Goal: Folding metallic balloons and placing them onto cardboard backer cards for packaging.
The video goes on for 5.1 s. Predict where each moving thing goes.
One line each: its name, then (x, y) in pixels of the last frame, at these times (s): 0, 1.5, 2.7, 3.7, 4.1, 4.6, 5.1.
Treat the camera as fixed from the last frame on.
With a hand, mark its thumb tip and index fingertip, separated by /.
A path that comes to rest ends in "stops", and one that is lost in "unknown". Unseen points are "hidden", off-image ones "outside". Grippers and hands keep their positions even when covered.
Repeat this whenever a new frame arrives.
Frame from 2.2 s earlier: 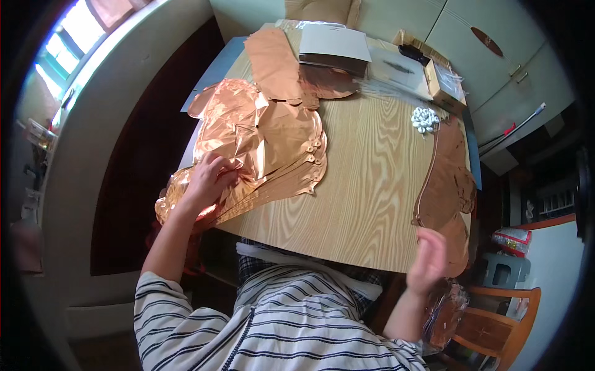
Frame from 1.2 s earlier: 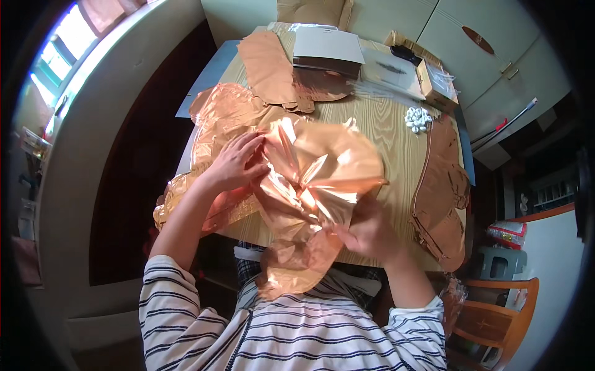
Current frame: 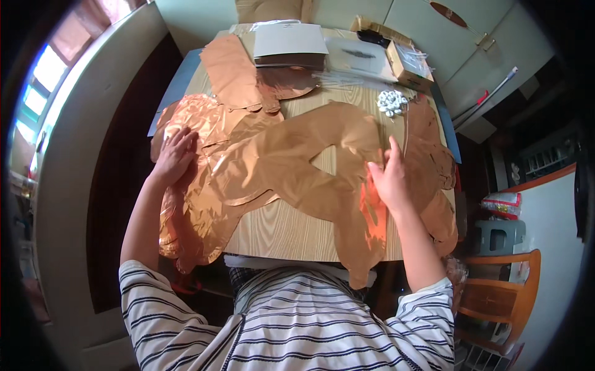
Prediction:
rose-gold A-shaped foil balloon: (302, 176) (258, 191) stops
rose-gold lobed foil balloon: (430, 167) (422, 171) (515, 255) (333, 182) (339, 172) (331, 171) (331, 171)
left hand: (190, 152)/(194, 132) (385, 157)/(393, 143) (417, 143)/(407, 114) (275, 114)/(273, 107) (268, 106)/(266, 103) (265, 93)/(267, 90) (266, 111)/(269, 107)
right hand: (371, 162)/(386, 141) (418, 131)/(421, 136) (535, 260)/(536, 254) (337, 140)/(343, 131) (327, 133)/(329, 124) (281, 106)/(275, 101) (286, 99)/(279, 96)

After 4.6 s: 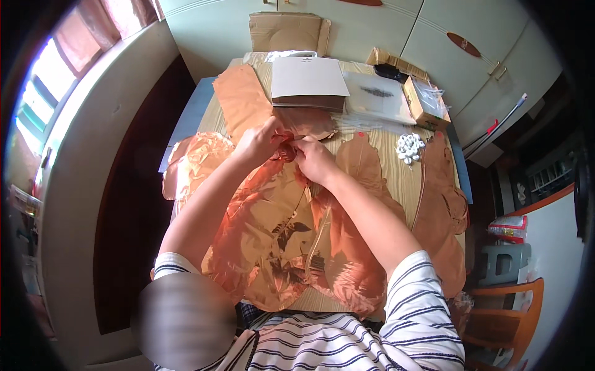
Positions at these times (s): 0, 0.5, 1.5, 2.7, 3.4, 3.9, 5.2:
rose-gold long foil balloon: (244, 100) (245, 102) (243, 102) (151, 43) (121, 39) (279, 149) (356, 242)
left hand: (281, 137)/(283, 134) (282, 157)/(284, 152) (269, 131)/(267, 132) (85, 38)/(85, 44) (75, 37)/(72, 40) (330, 237)/(343, 209) (324, 300)/(324, 288)
right hand: (297, 151)/(290, 145) (301, 142)/(294, 139) (277, 156)/(288, 132) (278, 144)/(289, 128) (279, 145)/(293, 127) (375, 239)/(377, 199) (381, 305)/(384, 294)

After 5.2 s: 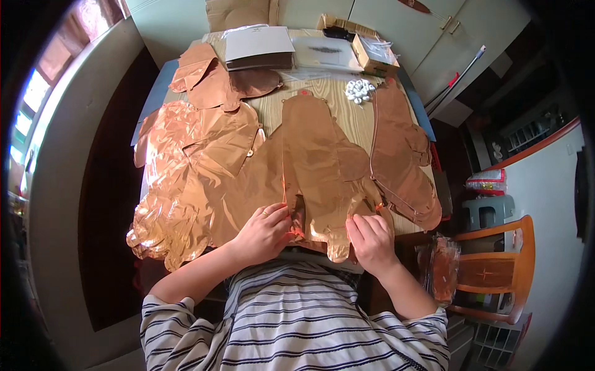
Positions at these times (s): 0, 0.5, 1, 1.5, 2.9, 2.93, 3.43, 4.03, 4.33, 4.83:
rose-gold long foil balloon: (314, 172) (313, 174) (312, 178) (316, 180) (321, 178) (321, 178) (327, 177) (326, 172) (326, 172) (320, 169)
left hand: (293, 235)/(291, 223) (271, 205)/(273, 196) (290, 227)/(297, 211) (291, 234)/(299, 218) (304, 211)/(314, 196) (304, 211)/(314, 196) (301, 212)/(311, 196) (316, 213)/(325, 202) (318, 219)/(333, 202) (313, 228)/(335, 197)
right hand: (353, 234)/(352, 220) (349, 237)/(347, 223) (360, 267)/(370, 273) (365, 254)/(355, 248) (358, 244)/(353, 239) (359, 243)/(354, 238) (359, 241)/(357, 237) (364, 242)/(359, 238) (342, 247)/(345, 241) (343, 233)/(347, 215)

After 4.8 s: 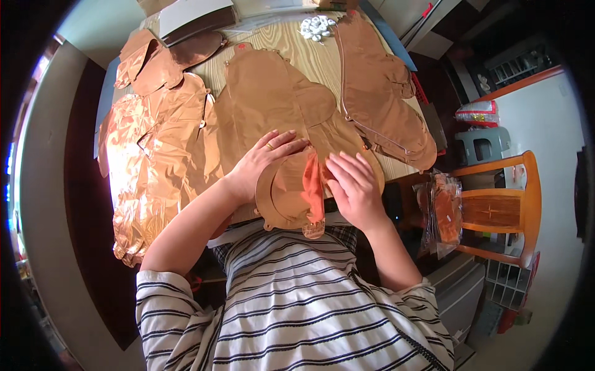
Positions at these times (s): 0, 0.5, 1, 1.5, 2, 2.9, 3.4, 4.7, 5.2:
rose-gold lobed foil balloon: (317, 105) (317, 105) (317, 105) (317, 105) (317, 105) (317, 105) (317, 105) (280, 96) (281, 103)
rose-gold long foil balloon: (276, 122) (275, 121) (274, 121) (272, 113) (269, 141) stops
left hand: (290, 189)/(307, 149) (289, 185)/(308, 148) (286, 170)/(305, 145) (288, 157)/(309, 140) (289, 148)/(305, 132) (312, 175)/(309, 150) (302, 146)/(295, 120) (282, 129)/(275, 106) (280, 126)/(272, 104)
right hand: (325, 188)/(325, 167) (310, 190)/(313, 157) (312, 190)/(315, 153) (312, 189)/(314, 154) (314, 189)/(312, 157) (330, 200)/(321, 186) (327, 203)/(321, 187) (289, 97)/(285, 86) (294, 114)/(287, 90)

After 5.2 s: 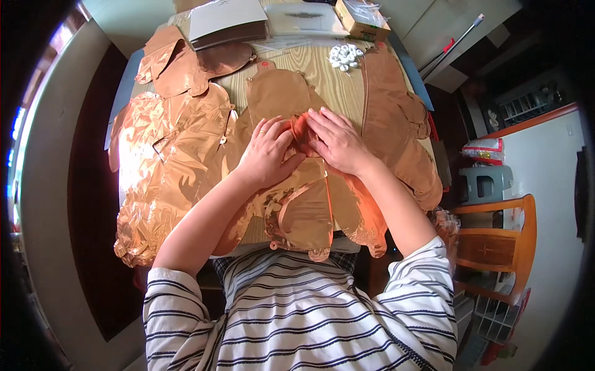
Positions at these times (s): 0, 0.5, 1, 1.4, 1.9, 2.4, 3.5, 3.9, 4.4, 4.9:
rose-gold A-shaped foil balloon: (239, 144) (239, 144) (239, 144) (239, 144) (239, 144) (239, 144) (348, 184) (302, 192) (296, 184) (290, 186)
rose-gold lobed foil balloon: (302, 130) (303, 137) (303, 144) (303, 144) (303, 144) hidden hidden hidden hidden hidden
left hand: (298, 154)/(294, 131) (252, 181)/(249, 154) (253, 185)/(249, 160) (246, 162)/(253, 137) (245, 164)/(250, 140) (316, 201)/(316, 141) (304, 201)/(305, 149) (279, 188)/(302, 148) (284, 187)/(297, 148) (283, 155)/(291, 133)
right hand: (313, 143)/(309, 117) (319, 145)/(317, 118) (318, 151)/(316, 124) (318, 155)/(318, 127) (318, 156)/(318, 129) (321, 155)/(318, 127) (357, 235)/(360, 234) (328, 201)/(327, 196) (310, 181)/(321, 145) (304, 186)/(317, 147)

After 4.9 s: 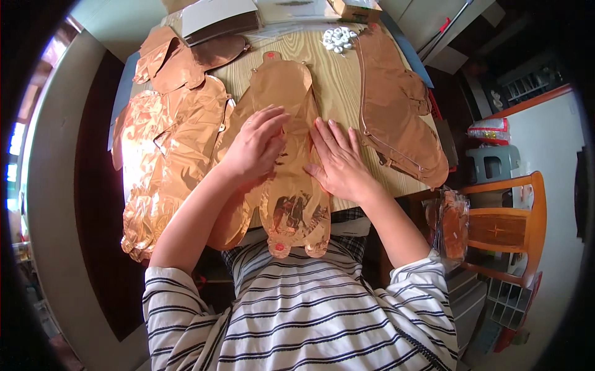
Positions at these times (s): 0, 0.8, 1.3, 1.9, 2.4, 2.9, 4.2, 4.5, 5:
rose-gold A-shaped foil balloon: (290, 167) (288, 155) (266, 162) (272, 174) (284, 167) (277, 164) (290, 157) (291, 156) (281, 154)
left hand: (282, 137)/(288, 115) (311, 109)/(313, 89) (207, 234)/(213, 237) (298, 235)/(299, 229) (272, 191)/(268, 155) (269, 177)/(264, 139) (258, 123)/(258, 97) (259, 120)/(258, 95) (279, 193)/(270, 154)
right hand: (306, 167)/(316, 128) (305, 218)/(312, 173) (311, 181)/(309, 150) (322, 181)/(312, 154) (322, 177)/(310, 154) (304, 189)/(297, 167) (273, 237)/(270, 202) (277, 249)/(274, 216) (303, 180)/(300, 158)

